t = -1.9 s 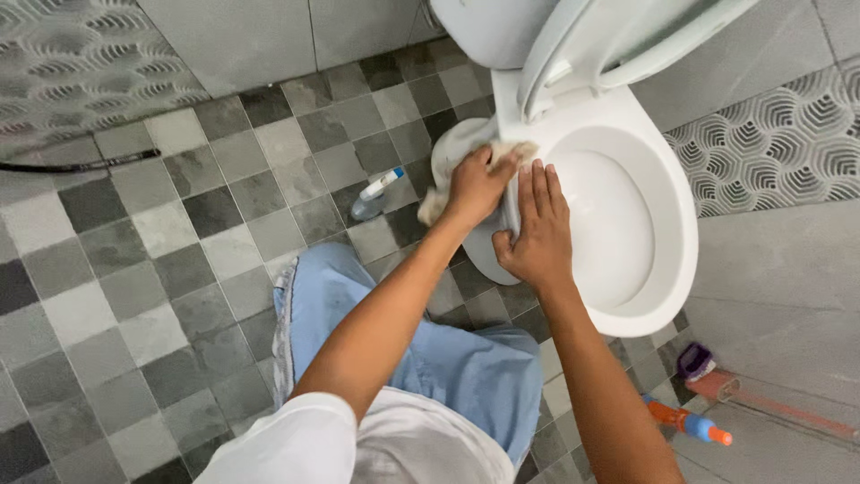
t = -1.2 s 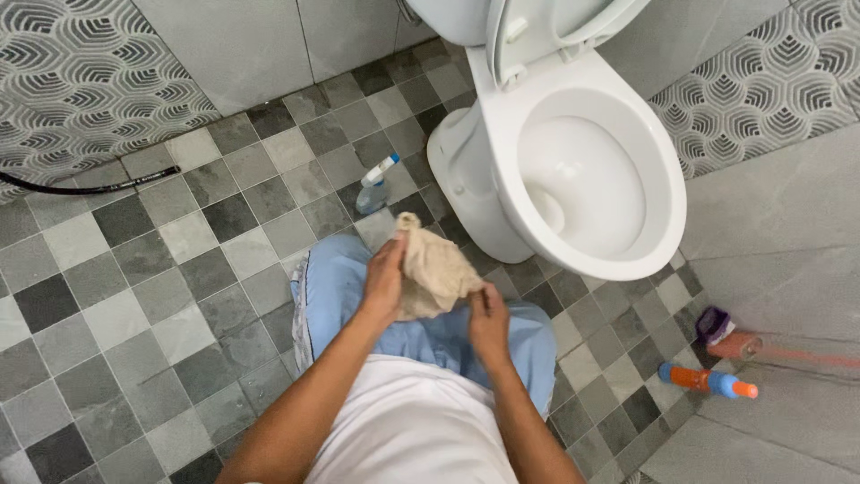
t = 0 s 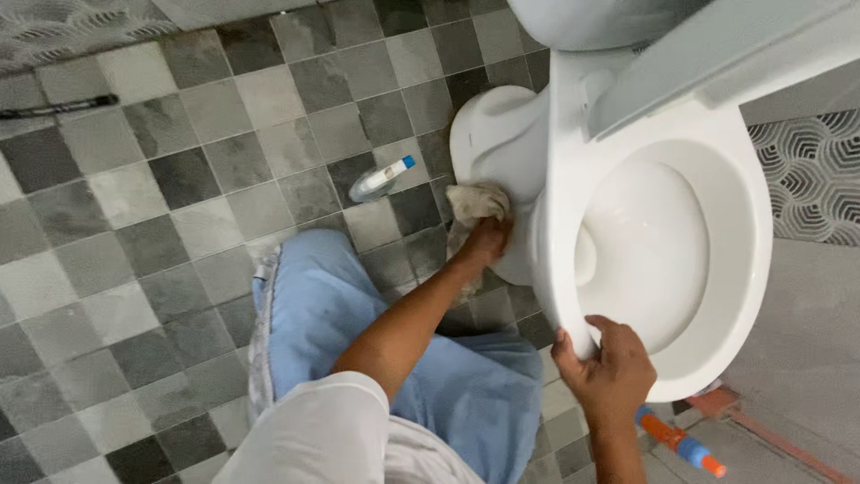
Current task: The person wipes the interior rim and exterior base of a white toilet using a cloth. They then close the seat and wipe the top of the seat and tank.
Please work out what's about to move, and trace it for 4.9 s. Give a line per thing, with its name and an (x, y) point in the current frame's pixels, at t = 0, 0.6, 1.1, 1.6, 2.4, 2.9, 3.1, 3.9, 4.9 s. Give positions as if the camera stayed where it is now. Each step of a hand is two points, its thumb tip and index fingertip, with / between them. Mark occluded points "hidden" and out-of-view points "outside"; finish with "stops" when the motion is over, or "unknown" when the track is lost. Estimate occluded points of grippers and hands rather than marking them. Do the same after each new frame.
beige cleaning cloth: (473, 218) (474, 214) (478, 194) (473, 192) (498, 163) (484, 205) (466, 246) (479, 401) (678, 414)
left hand: (509, 218)/(507, 222) (519, 221)/(505, 222) (502, 212)/(491, 219) (507, 214)/(493, 222) (516, 154)/(513, 177) (501, 233)/(501, 238) (481, 282)/(481, 285) (507, 377)/(488, 369) (706, 215)/(724, 129)
right hand: (560, 329)/(592, 320) (559, 323)/(589, 317) (563, 317)/(589, 316) (564, 317)/(590, 315) (566, 322)/(591, 323) (563, 324)/(592, 321) (587, 329)/(602, 327) (493, 399)/(475, 379) (685, 412)/(669, 387)

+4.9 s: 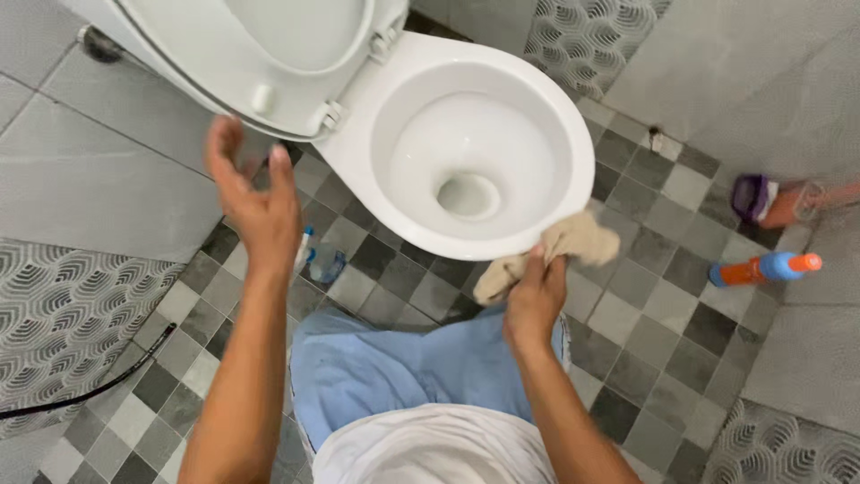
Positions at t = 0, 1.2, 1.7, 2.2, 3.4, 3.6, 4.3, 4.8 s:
beige cleaning cloth: (554, 250) (558, 232) (592, 315) (586, 212) (524, 76) (492, 82) (440, 92) (396, 65)
white toilet seat and lid: (262, 54) (443, 53) (445, 154) (463, 155) stops
left hand: (283, 153)/(223, 121) (399, 173)/(383, 103) (463, 268)/(484, 246) (467, 283)/(479, 242) (443, 37)/(414, 32) (449, 53)/(398, 9) (448, 43)/outside (438, 34)/(420, 30)
right hand: (543, 246)/(540, 235) (545, 218)/(546, 216) (638, 305)/(626, 289) (576, 226)/(635, 190) (492, 37)/(508, 73) (444, 39)/(456, 75) (395, 58)/(398, 77) (380, 50)/(386, 72)

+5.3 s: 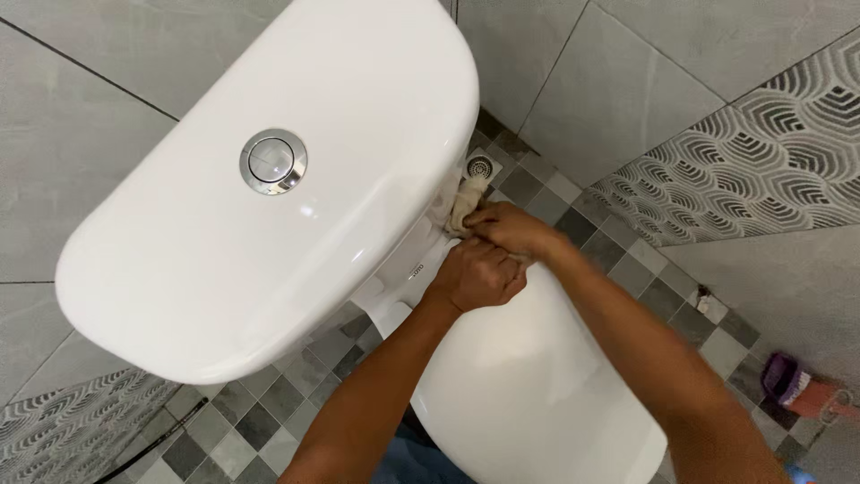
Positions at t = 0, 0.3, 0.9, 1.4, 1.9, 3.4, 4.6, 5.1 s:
beige cleaning cloth: (465, 206) (461, 214) (478, 200) (489, 222) (497, 239) (547, 262) (548, 278) (553, 283)
left hand: (520, 265)/(501, 274) (519, 264)/(504, 271) (507, 251)/(497, 249) (494, 253)/(496, 244) (499, 249)/(505, 217) (526, 251)/(502, 215) (526, 247)/(501, 218) (534, 250)/(512, 220)
right hand: (472, 230)/(464, 225) (470, 225)/(462, 222) (471, 146)/(457, 126) (464, 224)/(459, 224) (479, 228)/(477, 228) (534, 243)/(523, 250) (531, 264)/(518, 249) (535, 261)/(541, 272)

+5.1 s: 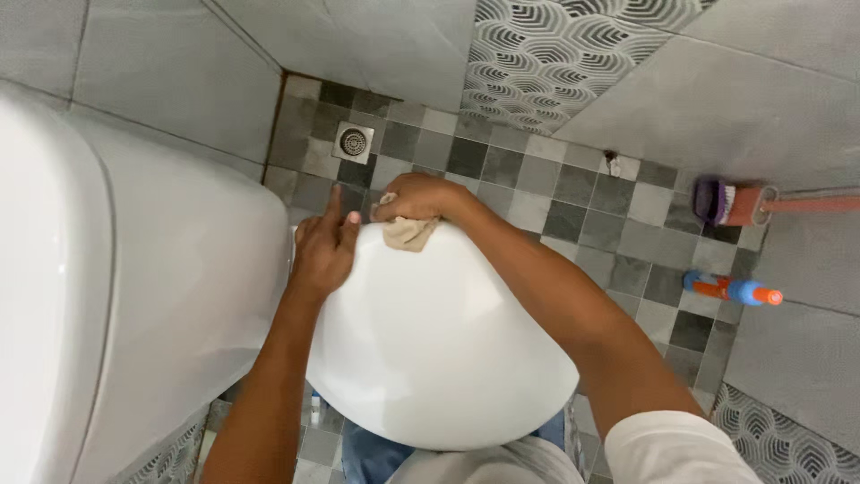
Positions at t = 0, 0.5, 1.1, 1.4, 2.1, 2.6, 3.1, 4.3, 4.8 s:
beige cleaning cloth: (407, 230) (404, 219) (411, 224) (409, 219) (437, 221) (429, 216) (436, 221) (454, 211) (471, 221)
left hand: (356, 213)/(334, 190) (354, 210)/(332, 186) (355, 212)/(332, 185) (357, 202)/(353, 204) (376, 189)/(372, 221) (372, 196)/(372, 199) (372, 191)/(364, 185) (370, 198)/(347, 167) (369, 202)/(354, 177)
right hand: (374, 220)/(396, 223) (373, 212)/(393, 209) (382, 212)/(395, 204) (381, 208)/(373, 208) (390, 194)/(396, 198) (386, 194)/(406, 209) (375, 197)/(406, 211) (453, 193)/(454, 191) (426, 214)/(417, 206)

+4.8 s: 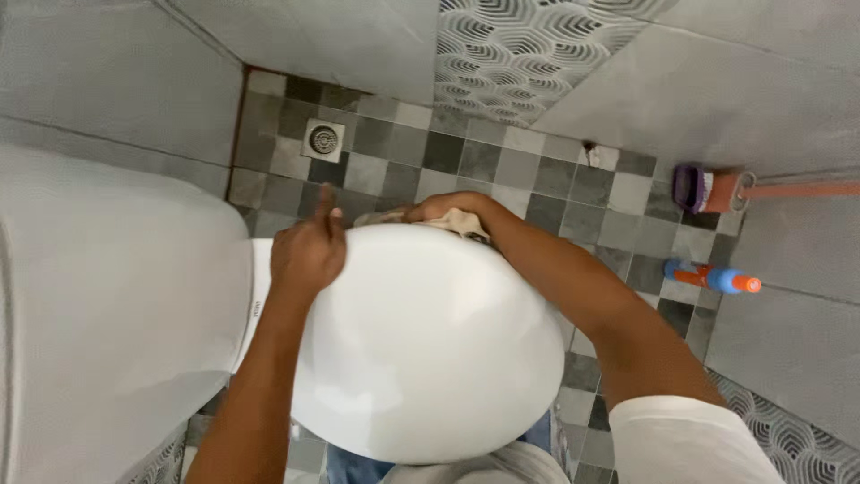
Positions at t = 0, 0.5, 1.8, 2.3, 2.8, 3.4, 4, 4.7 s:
beige cleaning cloth: (450, 223) (469, 219) (551, 309) (543, 391) (575, 477) (519, 271) (467, 197) (548, 306)
left hand: (339, 210)/(323, 183) (333, 217)/(320, 196) (439, 329)/(402, 287) (501, 472)/(483, 434) (548, 466)/(568, 446) (401, 343)/(348, 279) (414, 338)/(363, 271) (417, 324)/(364, 259)
right hand: (402, 218)/(394, 209) (460, 228)/(440, 217) (557, 281)/(549, 245) (574, 368)/(550, 350) (597, 446)/(574, 380) (516, 260)/(505, 242) (467, 204)/(462, 189) (514, 318)/(505, 291)

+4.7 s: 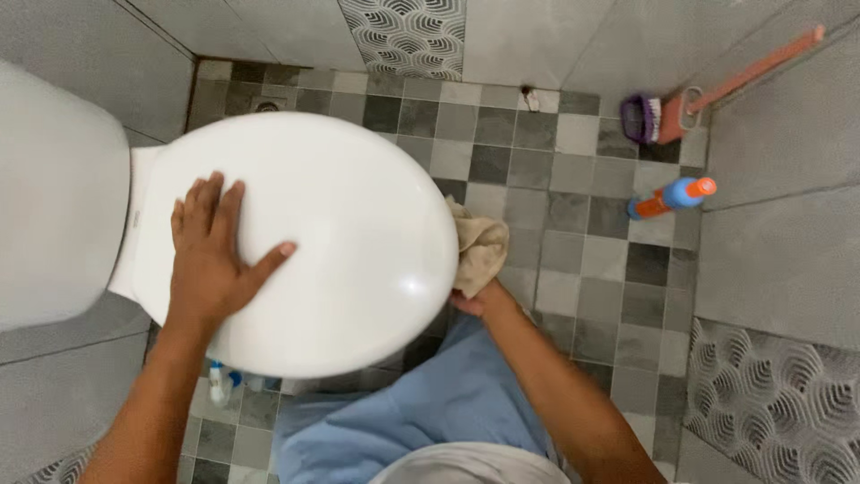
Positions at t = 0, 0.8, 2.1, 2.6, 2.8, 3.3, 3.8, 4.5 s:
beige cleaning cloth: (477, 249) (479, 238) (391, 176) (402, 181) (406, 183) (417, 189) (350, 160) (368, 210)
left hand: (292, 248)/(236, 186) (486, 281)/(461, 205) (341, 199)/(302, 133) (352, 209)/(310, 142) (353, 215)/(314, 152) (346, 218)/(304, 153) (313, 202)/(289, 153) (312, 221)/(284, 166)
right hand: (437, 260)/(436, 239) (496, 268)/(531, 186) (388, 186)/(387, 172) (356, 189)/(350, 188) (357, 191)/(351, 192) (418, 199)/(409, 203) (347, 162)/(327, 160) (373, 212)/(360, 213)

